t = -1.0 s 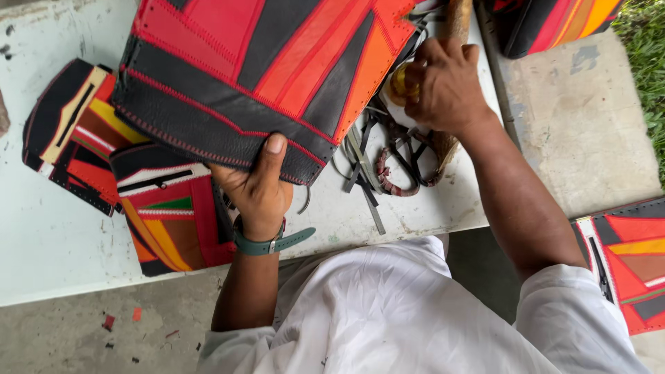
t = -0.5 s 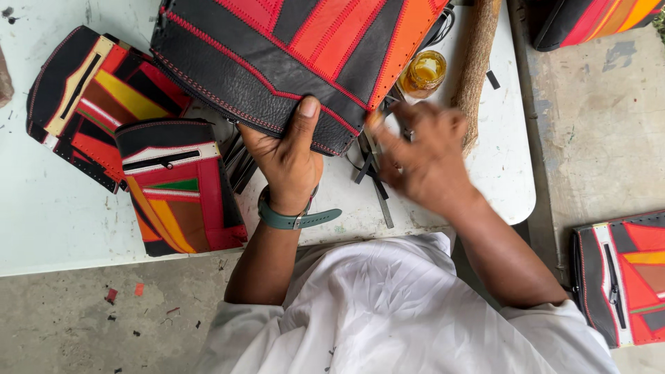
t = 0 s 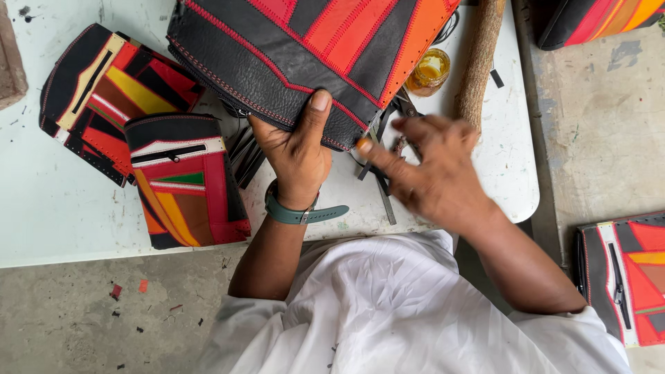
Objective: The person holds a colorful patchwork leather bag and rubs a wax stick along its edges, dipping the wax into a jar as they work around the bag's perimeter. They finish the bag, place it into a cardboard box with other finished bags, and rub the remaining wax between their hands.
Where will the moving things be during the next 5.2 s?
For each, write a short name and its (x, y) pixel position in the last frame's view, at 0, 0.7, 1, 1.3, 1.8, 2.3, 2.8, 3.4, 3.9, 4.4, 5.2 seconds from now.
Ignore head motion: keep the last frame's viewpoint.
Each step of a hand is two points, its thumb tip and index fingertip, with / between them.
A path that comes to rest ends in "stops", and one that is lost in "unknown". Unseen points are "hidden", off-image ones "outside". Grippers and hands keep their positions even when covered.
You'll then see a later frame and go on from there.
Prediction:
red, black and orange patchwork leather bag: (314, 33) (311, 36) (297, 26) (296, 14) (274, 23) (343, 26) (361, 39) (362, 25) (352, 42) (348, 46) (339, 67)
left hand: (323, 102)/(283, 78) (318, 114)/(276, 90) (299, 130)/(255, 102) (294, 139)/(245, 101) (263, 116)/(231, 87) (284, 110)/(294, 105) (298, 113)/(307, 109) (308, 104)/(312, 104) (314, 103)/(315, 101) (297, 117)/(299, 113) (290, 149)/(273, 108)
right hand: (397, 166)/(365, 142) (404, 187)/(405, 128) (434, 148)/(444, 99) (468, 113)/(488, 44) (429, 101)/(426, 73) (480, 134)/(499, 64) (476, 139)/(491, 49) (430, 172)/(437, 99) (389, 190)/(362, 157) (397, 173)/(371, 134) (487, 136)/(523, 77)

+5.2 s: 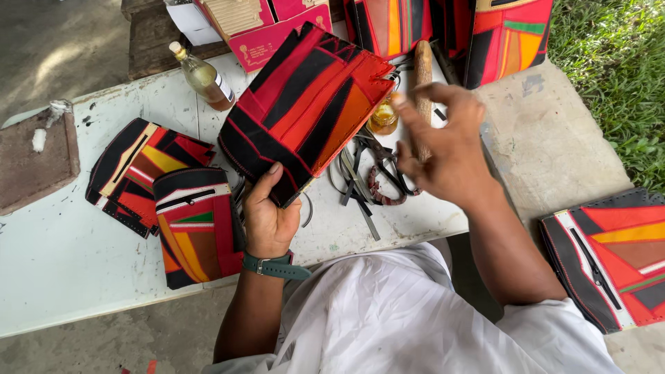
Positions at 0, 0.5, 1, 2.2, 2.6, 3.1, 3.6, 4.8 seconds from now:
red, black and orange patchwork leather bag: (304, 109) (326, 111) (377, 69) (582, 92) (516, 94) (477, 87) (455, 69) (534, 129)
left hand: (276, 169)/(262, 144) (292, 156)/(286, 131) (349, 123)/(336, 85) (545, 122)/(547, 100) (475, 137)/(482, 125) (437, 137)/(433, 106) (424, 138)/(424, 117) (487, 155)/(489, 135)
right hand: (411, 136)/(406, 85) (388, 175)/(379, 149) (543, 129)/outside (477, 224)/(530, 199) (611, 180)/outside (613, 157)/outside (593, 151)/(652, 123) (643, 257)/outside

